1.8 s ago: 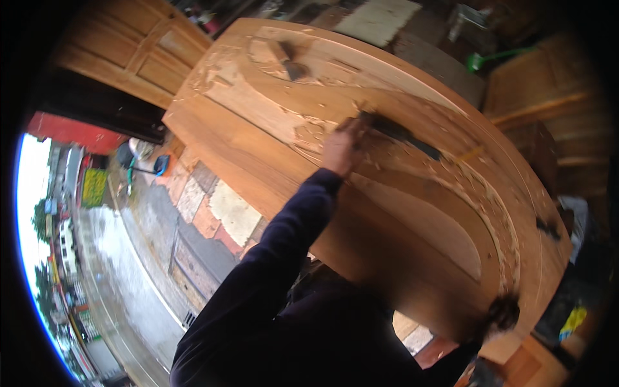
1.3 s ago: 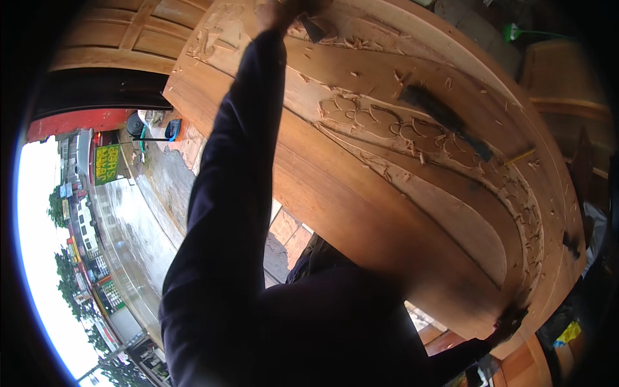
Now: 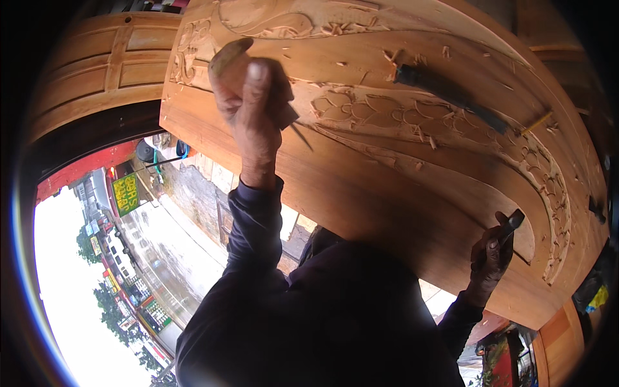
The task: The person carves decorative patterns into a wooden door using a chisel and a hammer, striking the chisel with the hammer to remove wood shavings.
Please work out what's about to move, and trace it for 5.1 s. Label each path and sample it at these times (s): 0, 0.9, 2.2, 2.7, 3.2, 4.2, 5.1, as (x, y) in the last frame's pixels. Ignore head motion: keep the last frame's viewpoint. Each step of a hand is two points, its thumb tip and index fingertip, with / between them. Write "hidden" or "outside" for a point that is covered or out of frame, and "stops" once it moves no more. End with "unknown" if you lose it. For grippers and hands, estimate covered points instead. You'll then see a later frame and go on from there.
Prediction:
wide chisel with wooden block handle: (253, 85) (209, 128) (121, 214) (142, 185) (166, 155) (117, 40) (102, 141)
claw hammer: (507, 228) (498, 226) (452, 229) (459, 224) (301, 146) (184, 117) (205, 224)
left hand: (256, 64)/(246, 43) (273, 74)/(284, 71) (188, 183)/(180, 154) (134, 182)/(143, 173) (170, 148)/(174, 151) (139, 22)/(152, 12) (148, 92)/(165, 82)
right hand: (494, 241)/(503, 212) (480, 230)/(488, 219) (435, 219)/(438, 212) (447, 216)/(456, 203) (292, 142)/(298, 141) (179, 110)/(186, 114) (200, 212)/(212, 228)

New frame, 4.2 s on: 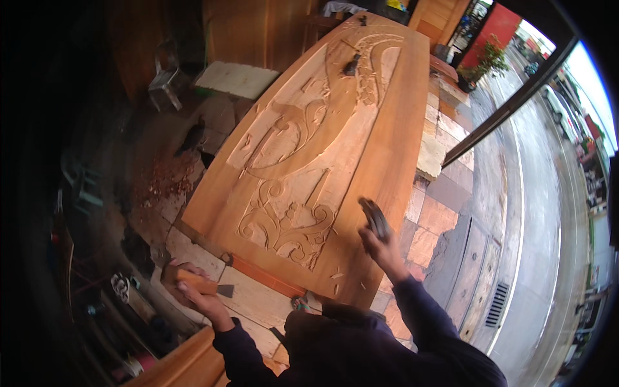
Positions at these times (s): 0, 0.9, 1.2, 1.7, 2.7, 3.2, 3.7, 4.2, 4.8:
wide chisel with wooden block handle: (196, 283) (385, 111) (397, 79) (380, 51) (393, 49) (375, 58) (388, 55) (390, 56) (396, 55)
claw hammer: (374, 220) (467, 247) (476, 218) (481, 182) (475, 154) (477, 158) (480, 160) (479, 156) (465, 37)
left hand: (177, 280)/(177, 261) (384, 94)/(377, 91) (394, 60)/(392, 64) (386, 41)/(383, 48) (396, 43)/(395, 50) (359, 41)/(372, 46) (375, 40)/(385, 46) (380, 43)/(384, 47) (393, 49)/(397, 53)
right hand: (366, 230)/(369, 228) (458, 256)/(468, 238) (470, 223)/(476, 210) (474, 184)/(481, 174) (470, 157)/(475, 150) (472, 161)/(477, 152) (474, 163)/(479, 154) (473, 160)/(478, 151) (460, 40)/(469, 27)

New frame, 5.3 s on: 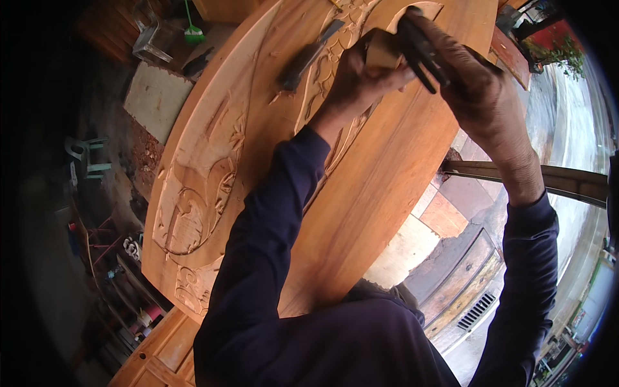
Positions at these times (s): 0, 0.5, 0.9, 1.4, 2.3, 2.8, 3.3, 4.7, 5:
wide chisel with wooden block handle: (382, 56) (378, 61) (380, 75) (374, 75) (368, 79) (356, 104) (369, 77) (342, 97) (346, 100)
claw hammer: (421, 53) (556, 45) (426, 64) (527, 56) (481, 73) (380, 99) (461, 88) (498, 82) (563, 77)
left hand: (415, 70)/(404, 53) (405, 75)/(395, 73) (412, 96)/(402, 76) (401, 90)/(390, 87) (394, 93)/(385, 90) (395, 109)/(381, 92) (395, 98)/(385, 96) (376, 111)/(366, 113) (380, 118)/(369, 114)
right hand: (440, 67)/(415, 19) (532, 60)/(533, 27) (438, 81)/(411, 30) (501, 70)/(513, 20) (466, 89)/(472, 25) (428, 113)/(397, 65) (452, 110)/(451, 47) (470, 110)/(492, 46) (536, 88)/(537, 25)

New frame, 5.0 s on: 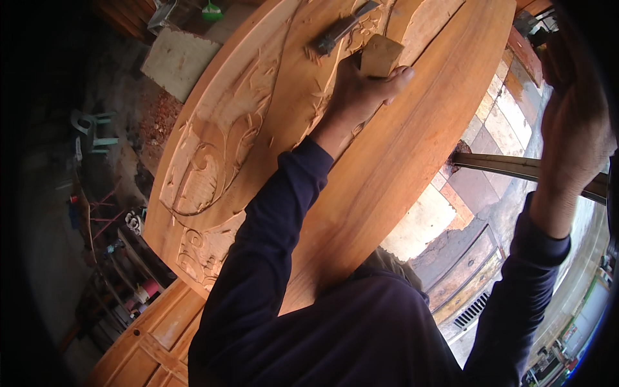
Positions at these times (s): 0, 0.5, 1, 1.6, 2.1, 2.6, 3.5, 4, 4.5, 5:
wide chisel with wooden block handle: (380, 59) (368, 56) (374, 58) (364, 85) (397, 53) (381, 86) (376, 93) (355, 103) (303, 146) (297, 136)
claw hammer: (559, 46) (413, 55) (471, 47) (390, 84) (448, 53) (577, 74) (525, 81) (438, 69) (472, 202) (447, 213)
left hand: (411, 76)/(399, 75) (402, 69)/(394, 71) (405, 72)/(394, 72) (406, 93)/(395, 80) (421, 78)/(410, 77) (406, 106)/(394, 99) (402, 113)/(392, 103) (386, 119)/(376, 111) (348, 145)/(334, 138) (323, 131)/(301, 128)
right hand: (541, 57)/(537, 7) (434, 76)/(413, 30) (473, 64)/(470, 14) (441, 100)/(403, 59) (445, 79)/(448, 19) (532, 74)/(531, 30) (498, 105)/(520, 60) (445, 97)/(440, 45) (458, 208)/(480, 179) (433, 226)/(444, 205)

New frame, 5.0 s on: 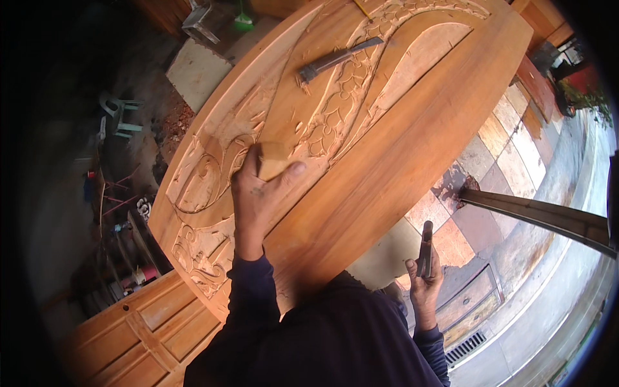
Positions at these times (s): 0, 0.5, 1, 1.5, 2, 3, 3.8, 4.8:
wide chisel with wooden block handle: (274, 162) (289, 179) (281, 153) (365, 138) (327, 63) (325, 78) (331, 72) (330, 68)
claw hammer: (426, 252) (418, 198) (415, 181) (462, 168) (490, 168) (468, 74) outside outside
left hand: (296, 160)/(280, 155) (295, 180)/(279, 176) (292, 157)/(267, 141) (370, 151)/(355, 119) (331, 76)/(318, 51) (293, 48)/(299, 57) (310, 45)/(312, 52) (319, 43)/(320, 48)
right hand: (407, 263)/(425, 243) (421, 217)/(432, 188) (419, 200)/(429, 174) (452, 181)/(456, 171) (487, 181)/(488, 168) (475, 83)/(459, 84) outside (323, 4)/outside

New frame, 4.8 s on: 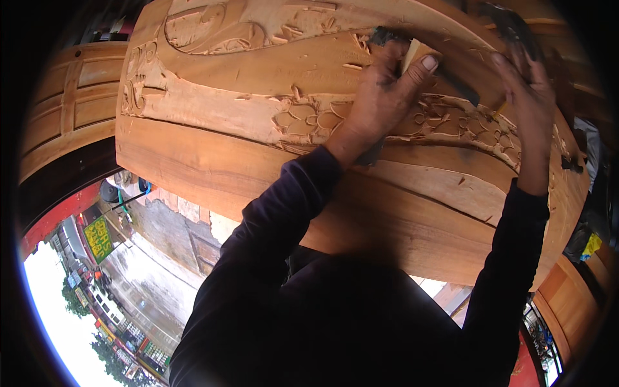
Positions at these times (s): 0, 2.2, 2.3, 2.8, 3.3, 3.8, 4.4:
claw hammer: (516, 41) (459, 30) (445, 39) (484, 23) (450, 49) (489, 67) (525, 56)
left hand: (430, 64)/(426, 64) (421, 68)/(415, 63) (423, 68)/(418, 64) (422, 70)/(416, 67) (416, 70)/(411, 71) (404, 88)/(408, 78) (410, 55)/(405, 54)
right hand: (498, 57)/(505, 40) (455, 57)/(458, 48) (455, 54)/(458, 45) (468, 47)/(471, 37) (450, 68)/(452, 58) (476, 93)/(477, 70) (502, 73)/(513, 53)

